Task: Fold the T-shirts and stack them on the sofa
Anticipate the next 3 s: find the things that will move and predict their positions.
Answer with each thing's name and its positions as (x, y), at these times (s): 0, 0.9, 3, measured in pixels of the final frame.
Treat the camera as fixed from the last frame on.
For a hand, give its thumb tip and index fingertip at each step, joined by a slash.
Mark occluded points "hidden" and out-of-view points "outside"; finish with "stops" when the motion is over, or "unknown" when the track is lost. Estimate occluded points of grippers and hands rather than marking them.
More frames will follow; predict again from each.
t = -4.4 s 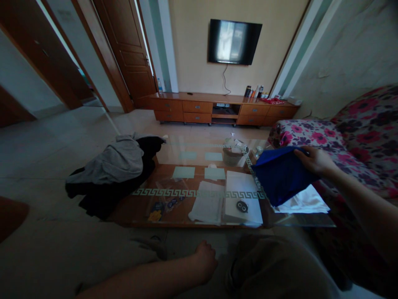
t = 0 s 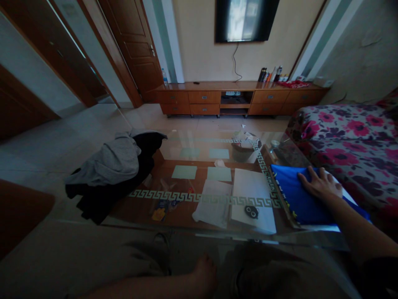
folded blue T-shirt: (311, 198) (324, 203) (324, 203)
grey T-shirt: (110, 163) (110, 163) (215, 190)
left hand: (210, 291)/(211, 284) (141, 174)/(129, 158) (197, 196)/(193, 180)
right hand: (300, 177)/(308, 169) (224, 232)/(221, 227) (239, 191)/(235, 185)

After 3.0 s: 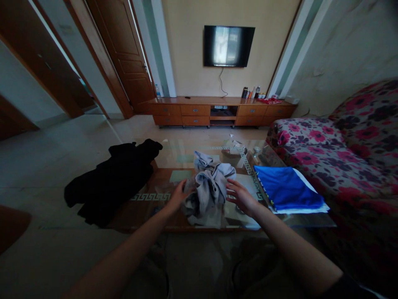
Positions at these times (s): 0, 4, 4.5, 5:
grey T-shirt: (209, 191) (215, 221) (205, 216) (209, 200)
left hand: (195, 191)/(191, 179) (183, 224)/(186, 205) (113, 229)/(115, 221) (97, 196)/(108, 187)
right hand: (228, 183)/(225, 180) (260, 243)/(253, 230) (321, 187)/(328, 197) unknown

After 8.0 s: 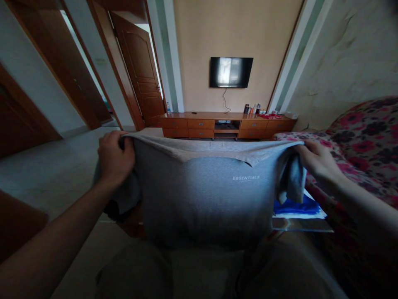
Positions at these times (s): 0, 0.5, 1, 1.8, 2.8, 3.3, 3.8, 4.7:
grey T-shirt: (208, 193) (210, 193) (210, 202) (209, 198) (205, 198) stops
left hand: (129, 139)/(130, 135) (171, 153)/(170, 152) (182, 170)/(180, 167) (189, 171)/(188, 169) (170, 199)/(169, 197) (156, 191)/(149, 191) (150, 172)/(149, 173) (161, 176)/(156, 177)

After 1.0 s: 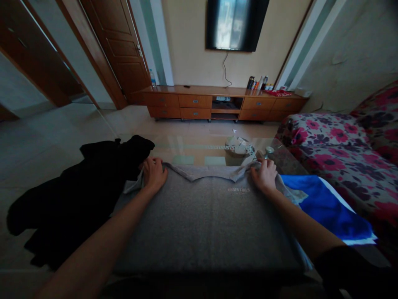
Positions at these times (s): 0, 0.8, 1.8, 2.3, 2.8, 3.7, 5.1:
grey T-shirt: (210, 218) (207, 208) (202, 218) (201, 214) (204, 212) (203, 210) (207, 213)
left hand: (168, 169)/(165, 165) (178, 171)/(177, 167) (145, 226)/(144, 220) (123, 210)/(112, 208) (109, 179)/(110, 179) (133, 183)/(126, 184) (170, 200)/(172, 194)
right hand: (253, 168)/(258, 162) (239, 170)/(239, 167) (249, 235)/(249, 212) (250, 235)/(248, 211) (250, 233)/(246, 208) (247, 228)/(243, 205) (250, 231)/(245, 207)

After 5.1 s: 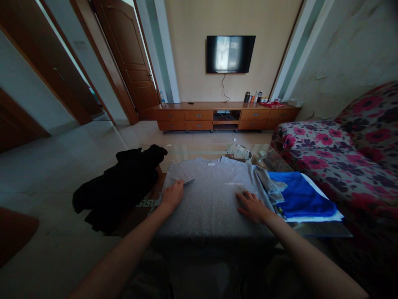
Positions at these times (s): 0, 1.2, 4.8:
left hand: (181, 188)/(183, 186) (171, 182)/(168, 175) (174, 188)/(173, 179)
right hand: (240, 210)/(237, 194) (240, 211)/(237, 195) (286, 180)/(286, 172)

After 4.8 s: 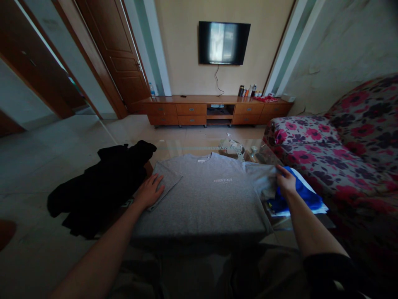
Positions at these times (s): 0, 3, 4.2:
right hand: (277, 175)/(277, 168) (271, 175)/(270, 175) (234, 189)/(231, 184)

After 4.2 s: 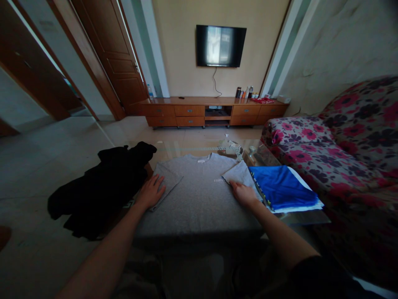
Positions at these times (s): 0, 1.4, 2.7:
left hand: (164, 187)/(163, 178) (168, 177)/(164, 168) (165, 192)/(164, 181)
right hand: (234, 188)/(231, 183) (232, 173)/(237, 165) (234, 187)/(234, 176)

